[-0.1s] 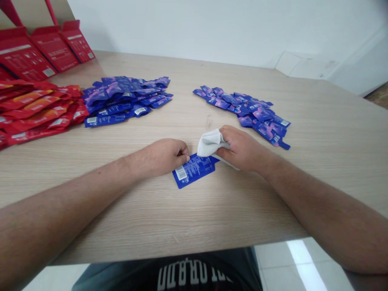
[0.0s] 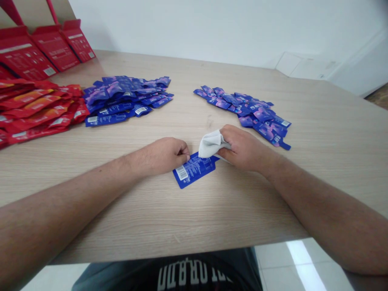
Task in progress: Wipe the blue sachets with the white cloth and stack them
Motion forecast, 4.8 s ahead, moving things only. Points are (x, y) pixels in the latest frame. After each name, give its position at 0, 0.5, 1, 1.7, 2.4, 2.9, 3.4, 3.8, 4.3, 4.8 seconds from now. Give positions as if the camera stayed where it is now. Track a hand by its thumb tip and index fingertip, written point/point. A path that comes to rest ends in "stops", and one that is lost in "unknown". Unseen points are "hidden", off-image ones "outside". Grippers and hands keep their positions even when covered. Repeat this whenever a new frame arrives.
white cloth: (210, 144) (204, 159) (205, 156) (191, 181) (197, 160) (189, 181) (186, 201) (188, 199) (196, 186) (197, 167)
right hand: (215, 150)/(218, 147) (212, 163)/(209, 162) (216, 158)/(214, 156) (205, 173)/(205, 171) (207, 166)/(207, 163) (204, 173)/(203, 173) (201, 181)/(196, 181) (201, 178)/(197, 180) (206, 174)/(203, 175) (206, 166)/(203, 167)

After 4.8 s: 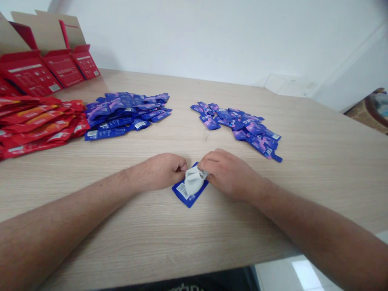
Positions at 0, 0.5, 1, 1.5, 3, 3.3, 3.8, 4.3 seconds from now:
white cloth: (194, 181) (188, 194) (191, 216) (196, 206) (188, 208) (192, 186) (190, 209) (196, 199)
blue sachet: (190, 188) (186, 182) (189, 182) (189, 183) (188, 180) (187, 191) (187, 181) (189, 183)
right hand: (203, 180)/(200, 181) (202, 184)/(197, 186) (202, 192)/(199, 196) (204, 190)/(201, 193) (201, 190)/(197, 192) (203, 181)/(200, 182) (202, 190)/(198, 191) (205, 188)/(202, 189)

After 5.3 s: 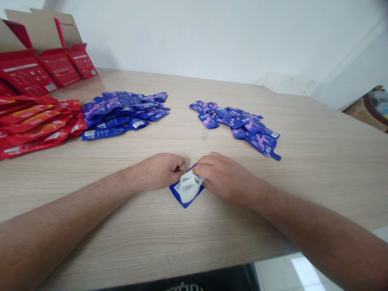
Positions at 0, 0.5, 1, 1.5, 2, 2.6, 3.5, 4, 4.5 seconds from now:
white cloth: (190, 187) (190, 206) (195, 189) (200, 172) (199, 168) (196, 172) (197, 182) (202, 170) (196, 173)
blue sachet: (186, 190) (186, 181) (185, 185) (184, 181) (140, 90) (160, 95) hidden hidden hidden
blue sachet: (209, 121) (209, 121) (209, 121) (209, 121) (209, 121) (209, 121) (208, 133) (186, 179) (187, 180)
left hand: (184, 174)/(183, 179) (183, 175)/(183, 180) (183, 174)/(183, 179) (180, 169)/(179, 173) (131, 92)/(125, 94) (165, 112)/(159, 112) (207, 152)/(208, 144) (189, 185)/(189, 167) (185, 179)/(180, 174)
right hand: (203, 180)/(199, 180) (201, 188)/(199, 190) (204, 183)/(201, 184) (210, 173)/(207, 170) (209, 167)/(205, 165) (208, 169)/(200, 167) (209, 176)/(204, 176) (212, 170)/(209, 168) (207, 171)/(201, 170)

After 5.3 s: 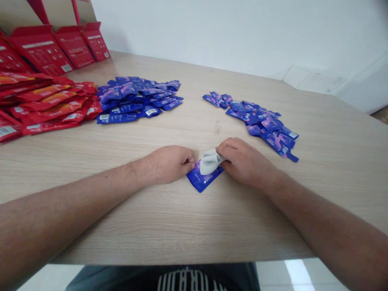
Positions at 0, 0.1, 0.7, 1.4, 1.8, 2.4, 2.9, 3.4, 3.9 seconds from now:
white cloth: (210, 162) (197, 172) (204, 188) (198, 193) (200, 191) (209, 159) (202, 176) (204, 190) (211, 169)
blue sachet: (202, 175) (202, 181) (200, 168) (199, 167) (200, 167) (203, 174) stops
right hand: (218, 165)/(211, 163) (213, 169)/(207, 167) (217, 176)/(206, 177) (214, 176)/(207, 175) (215, 176)/(208, 176) (220, 164)/(214, 162) (217, 170)/(212, 170) (217, 176)/(212, 177) (221, 168)/(215, 168)

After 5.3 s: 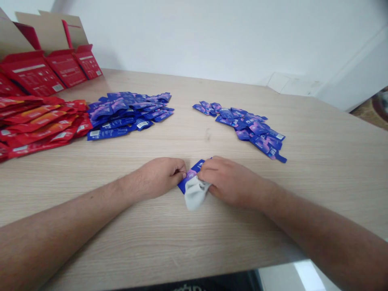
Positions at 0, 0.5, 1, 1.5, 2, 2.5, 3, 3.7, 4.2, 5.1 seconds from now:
white cloth: (195, 193) (200, 194) (203, 171) (210, 157) (229, 133) (211, 156) (203, 171) (188, 210) (195, 202) (199, 180)
blue sachet: (192, 176) (193, 178) (194, 181) (191, 164) (200, 174) (195, 179) (192, 185) (192, 177) (192, 179) (193, 184)
left hand: (184, 174)/(181, 180) (184, 175)/(181, 181) (184, 174)/(181, 180) (180, 163)/(178, 166) (190, 184)/(187, 182) (189, 186)/(182, 173) (181, 175)/(180, 179) stops
right hand: (210, 181)/(206, 182) (212, 183)/(207, 184) (213, 173)/(209, 173) (218, 162)/(216, 159) (229, 141)/(227, 132) (218, 160)/(218, 157) (214, 171)/(209, 170) (202, 192)/(200, 192) (206, 190)/(202, 191) (209, 179)/(203, 180)

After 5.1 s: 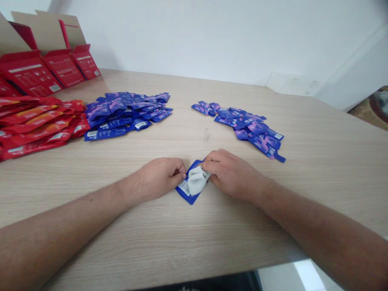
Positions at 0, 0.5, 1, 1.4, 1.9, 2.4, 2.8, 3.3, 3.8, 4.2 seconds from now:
white cloth: (198, 180) (193, 196) (200, 199) (202, 197) (197, 184) (187, 210) (188, 214) (197, 211) (205, 180) (207, 174)
right hand: (208, 179)/(202, 181) (208, 182)/(202, 184) (212, 185)/(208, 188) (212, 185)/(208, 188) (207, 184)/(203, 185) (202, 193)/(198, 194) (202, 195)/(199, 196) (207, 195)/(205, 197) (215, 180)/(211, 182) (217, 175)/(213, 177)

